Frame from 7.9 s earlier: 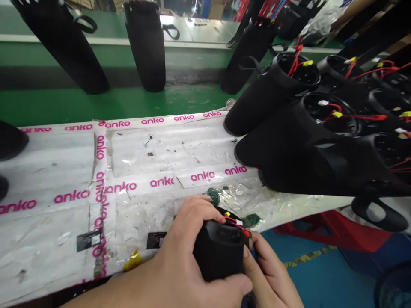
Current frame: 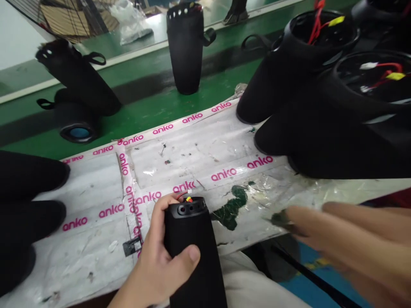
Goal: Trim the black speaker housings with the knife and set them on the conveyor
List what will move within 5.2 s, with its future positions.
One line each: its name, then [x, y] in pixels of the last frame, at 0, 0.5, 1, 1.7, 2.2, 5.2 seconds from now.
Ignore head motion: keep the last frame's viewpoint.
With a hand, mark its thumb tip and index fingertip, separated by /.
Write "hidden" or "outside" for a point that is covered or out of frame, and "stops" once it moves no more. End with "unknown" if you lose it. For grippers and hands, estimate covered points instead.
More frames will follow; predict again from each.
blue-handled utility knife: hidden [217, 250] [221, 245] [227, 239] [233, 237] hidden
black speaker housing: [195, 257] [197, 260] [199, 263] [207, 249] [210, 248] hidden
black speaker housing: [186, 49] [186, 49] [186, 49] [186, 49] [186, 49] [137, 75]

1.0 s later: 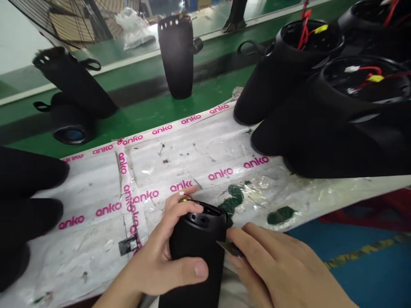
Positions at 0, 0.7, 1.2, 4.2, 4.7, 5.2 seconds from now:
blue-handled utility knife: [218, 243] [224, 237] [230, 235] hidden hidden hidden
black speaker housing: [195, 258] [202, 246] [206, 245] hidden hidden hidden
black speaker housing: [177, 56] [177, 56] [177, 56] [138, 73] [191, 241] [206, 261]
left hand: [211, 272]/[202, 209] [206, 253]/[201, 197] [206, 257]/[213, 204] [142, 75]/[126, 62] [187, 227]/[169, 175] [206, 258]/[209, 200]

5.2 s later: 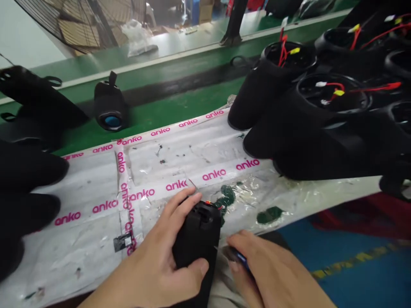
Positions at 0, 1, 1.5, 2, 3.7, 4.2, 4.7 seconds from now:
blue-handled utility knife: hidden [221, 239] [239, 233] [253, 236] hidden [240, 229] [262, 234]
black speaker housing: [196, 252] [200, 249] [206, 249] [192, 257] [205, 237] [202, 245] [188, 252]
left hand: [197, 252]/[200, 195] [197, 258]/[204, 193] [207, 251]/[216, 197] [196, 247]/[190, 193] [207, 248]/[223, 208] [205, 249]/[222, 210] [196, 242]/[205, 199]

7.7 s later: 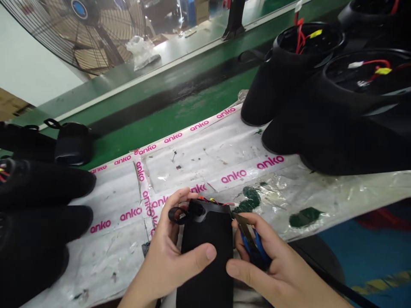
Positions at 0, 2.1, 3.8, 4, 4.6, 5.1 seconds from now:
blue-handled utility knife: [252, 242] [221, 221] [251, 261] [259, 261] [239, 239] [224, 232]
black speaker housing: [204, 255] [188, 229] [200, 260] [211, 263] [205, 252] [205, 243]
left hand: [213, 244]/[183, 191] [191, 237]/[186, 194] [208, 268]/[187, 199] [203, 244]/[189, 195] [210, 242]/[196, 212] [203, 247]/[201, 205]
right hand: [230, 250]/[225, 224] [234, 228]/[211, 215] [217, 280]/[216, 228] [232, 275]/[229, 252] [251, 239]/[227, 225] [249, 226]/[222, 220]

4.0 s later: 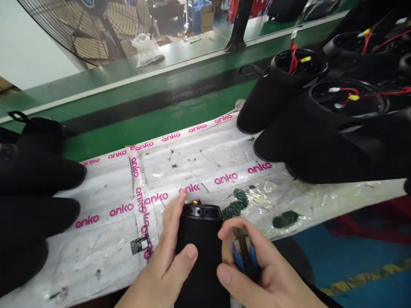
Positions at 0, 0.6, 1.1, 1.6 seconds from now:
blue-handled utility knife: [245, 253] [228, 235] [214, 229] [221, 225]
black speaker housing: [200, 257] [195, 247] [195, 239] [195, 235]
left hand: [194, 238]/[183, 193] [200, 237]/[188, 209] [192, 243]/[194, 203] [192, 244]/[201, 206]
right hand: [221, 265]/[218, 246] [238, 236]/[217, 222] [237, 224]/[213, 218] [225, 223]/[211, 217]

